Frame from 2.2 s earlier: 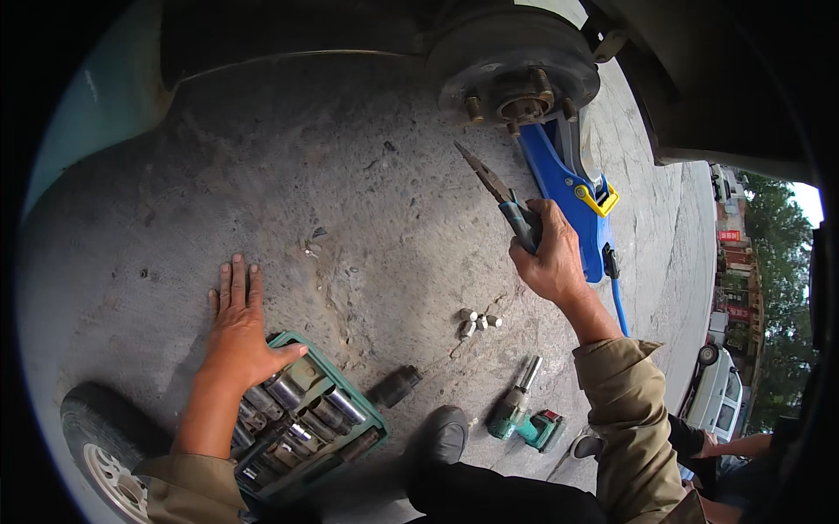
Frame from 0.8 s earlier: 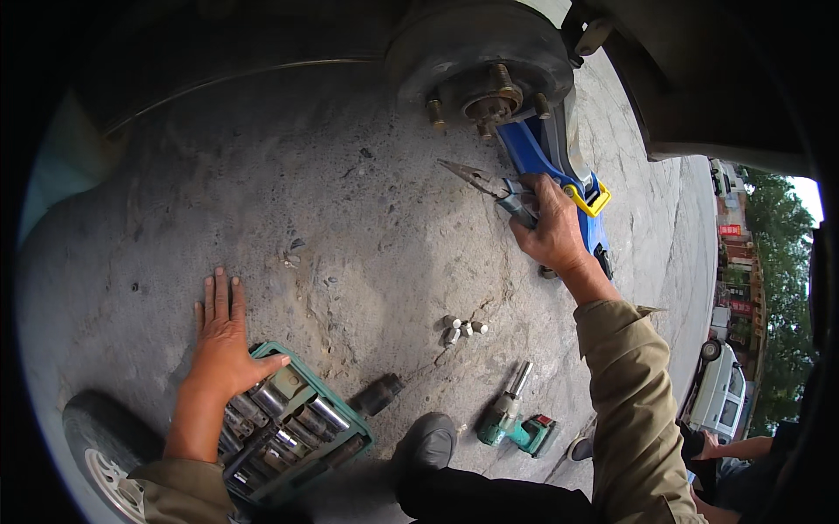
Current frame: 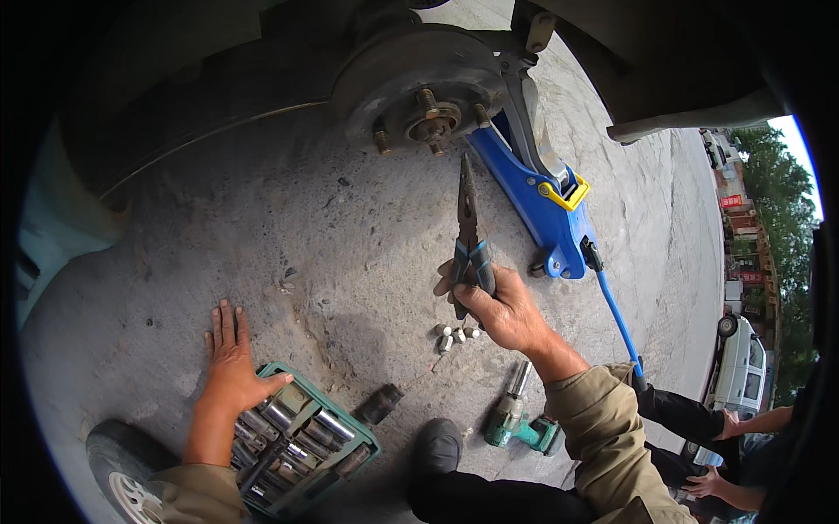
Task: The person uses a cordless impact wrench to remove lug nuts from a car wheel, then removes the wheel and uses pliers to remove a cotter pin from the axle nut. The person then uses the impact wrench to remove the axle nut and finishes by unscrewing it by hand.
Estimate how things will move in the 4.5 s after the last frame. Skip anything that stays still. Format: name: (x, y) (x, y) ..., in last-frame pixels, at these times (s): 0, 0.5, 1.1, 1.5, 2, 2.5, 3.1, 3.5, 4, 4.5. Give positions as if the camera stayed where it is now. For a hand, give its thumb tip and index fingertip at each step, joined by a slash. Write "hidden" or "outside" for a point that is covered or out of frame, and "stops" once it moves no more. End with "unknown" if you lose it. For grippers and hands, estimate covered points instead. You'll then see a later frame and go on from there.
needle-nose pliers with blue-grey handles: (469, 238) (424, 218) (404, 220) (421, 217) (406, 254) (401, 238) (410, 231) (425, 228) (420, 229) (419, 224)
left hand: (286, 380)/(235, 308) (279, 381)/(230, 310) (273, 380)/(228, 314) (272, 381)/(226, 315) (268, 375)/(226, 311) (267, 369)/(232, 315) (263, 370)/(228, 310) (265, 372)/(229, 310) (263, 369)/(227, 311) (494, 80)/(494, 21)
right hand: (462, 292)/(444, 276) (439, 296)/(375, 260) (406, 288)/(356, 276) (412, 273)/(385, 280) (406, 308)/(382, 312) (414, 308)/(379, 309) (430, 282)/(387, 288) (438, 269)/(408, 283) (426, 262)/(409, 295) (424, 266)/(427, 303)

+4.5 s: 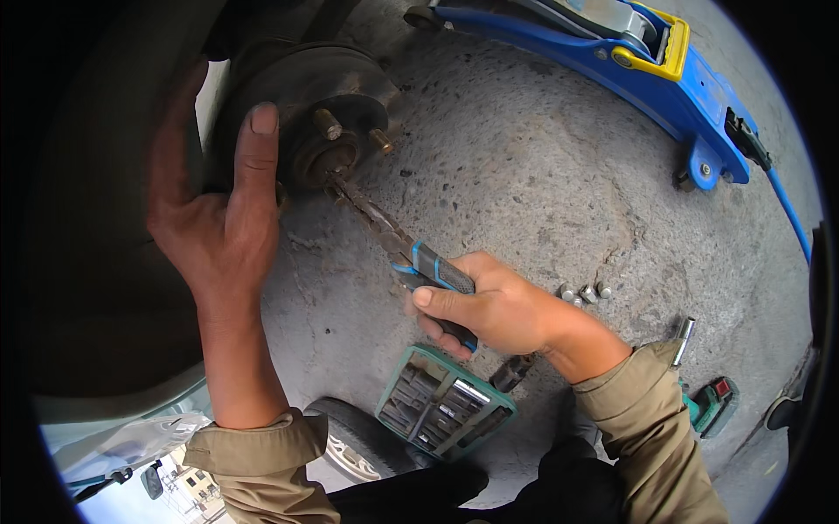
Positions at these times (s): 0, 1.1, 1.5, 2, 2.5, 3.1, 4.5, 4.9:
needle-nose pliers with blue-grey handles: (402, 249) (392, 261) (427, 233) (422, 213) (418, 211) (421, 216) (395, 215) (383, 216)
thin metal cotter pin: hidden (330, 181) (337, 171) (337, 171) (337, 171) (337, 171) (335, 169) (331, 164)
left hand: (271, 121)/(212, 83) (221, 150)/(211, 95) (210, 186)/(195, 129) (193, 144)/(191, 111) (233, 106)/(230, 75) (228, 117)/(222, 86) (215, 132)/(213, 97) (208, 119)/(209, 95)
right hand: (414, 297)/(441, 325) (436, 302)/(438, 274) (448, 282)/(452, 266) (448, 277)/(454, 230) (448, 264)/(439, 215) (454, 261)/(436, 212) (439, 244)/(423, 207) (427, 247)/(424, 217)

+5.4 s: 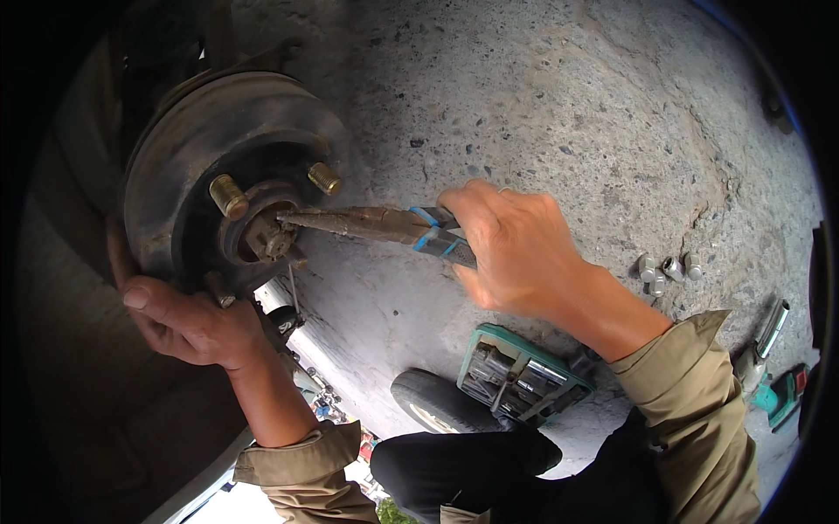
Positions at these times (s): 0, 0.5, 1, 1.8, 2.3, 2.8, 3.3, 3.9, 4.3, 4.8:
needle-nose pliers with blue-grey handles: (406, 227) (433, 237) (461, 178) (450, 222) (415, 273) (421, 240) (362, 372) (637, 307) (670, 334) (678, 330)
thin metal cotter pin: (281, 219) (279, 237) (279, 237) (279, 237) (293, 216) (306, 198) (290, 355) (600, 276) (594, 272) (594, 272)
left hand: (113, 300)/(122, 214) (118, 295)/(124, 216) (123, 291)/(125, 211) (132, 278)/(134, 203) (433, 399)/(411, 367) (452, 466)/(439, 437) (452, 464)/(440, 434) (453, 476)/(444, 447) (457, 476)/(449, 448) (549, 406)/(538, 372)
right hand: (466, 260)/(449, 210) (477, 275)/(464, 228) (446, 254)/(444, 216) (449, 300)/(445, 257) (444, 361)/(444, 330) (444, 344)/(450, 319) (411, 398)/(412, 349) (625, 379)/(619, 362) (662, 399)/(674, 375) (666, 379)/(681, 353)

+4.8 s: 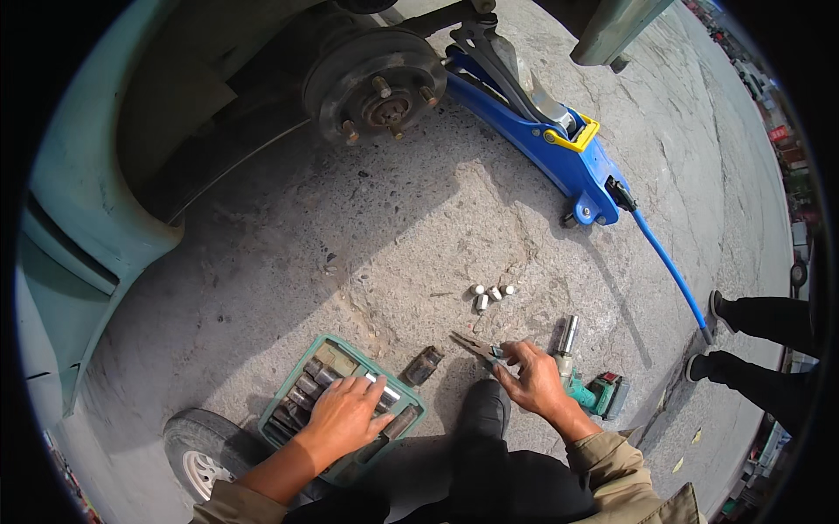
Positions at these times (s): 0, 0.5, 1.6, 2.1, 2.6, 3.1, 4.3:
large black impact socket: (422, 365) (428, 363) (390, 122) (396, 137) stops
green cordless impact wrench: (577, 388) (577, 388) (577, 388) (577, 388) (557, 383) (422, 432) (426, 375)
long chrome socket: (568, 334) (568, 334) (568, 334) (568, 334) (564, 332) (360, 405) (371, 456)
left hand: (388, 419)/(376, 384) (417, 384)/(410, 358) (293, 470)/(277, 430) (280, 462)/(277, 422) (304, 425)/(304, 387) (365, 412)/(364, 397) (357, 487)/(343, 474)
right hand: (496, 370)/(503, 350) (428, 381)/(427, 353) (381, 118)/(400, 153) (562, 230)/(548, 234) (565, 397)/(577, 367) (450, 458)/(433, 432) (448, 401)/(445, 375)

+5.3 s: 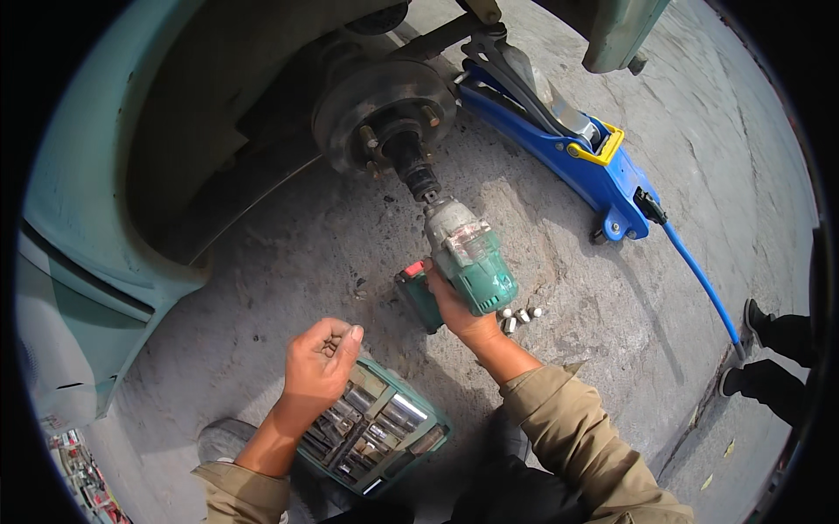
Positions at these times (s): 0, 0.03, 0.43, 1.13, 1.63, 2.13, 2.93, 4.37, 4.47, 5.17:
large black impact socket: (413, 166) (413, 166) (407, 174) (398, 175) (404, 175) (403, 177) (431, 235) (618, 331) stops
green cordless impact wrench: (468, 262) (467, 260) (462, 264) (453, 252) (456, 253) (457, 254) (488, 307) (607, 384) (628, 390) (628, 390)
brake drum with wheel studs: (384, 117) (384, 117) (384, 117) (384, 108) (388, 112) (387, 112) (397, 112) (383, 141) (382, 143) (387, 128)
left hand: (361, 349)/(355, 352) (364, 309)/(363, 315) (405, 151)/(431, 172) (397, 83)/(356, 51) (417, 96)/(375, 62) (418, 95)/(375, 59) (424, 98)/(377, 58) unknown
right hand: (427, 269)/(432, 255) (430, 267)/(433, 250) (397, 286)/(394, 289) (394, 264)/(393, 283) (391, 262)/(386, 291) (387, 269)/(383, 276) (435, 334)/(433, 321) (597, 399)/(606, 359) (559, 406)/(565, 363) (580, 390)/(584, 355)

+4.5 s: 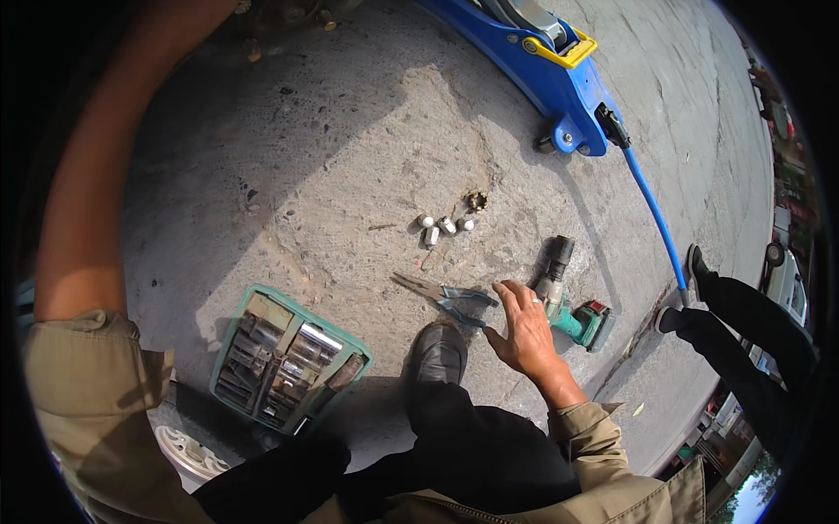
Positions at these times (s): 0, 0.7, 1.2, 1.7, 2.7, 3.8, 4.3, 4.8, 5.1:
rusty castellated axle nut: (476, 202) (476, 202) (476, 202) (476, 202) (476, 202) (368, 47) (310, 21) stops
brake drum with wheel studs: (279, 16) outside outside outside outside stops
right hand: (493, 331)/(499, 284) (515, 314)/(520, 275) outside outside (500, 255)/(503, 232) (351, 69)/(376, 41) (303, 44)/(332, 13) (309, 42)/(328, 14) (299, 33)/(336, 21)

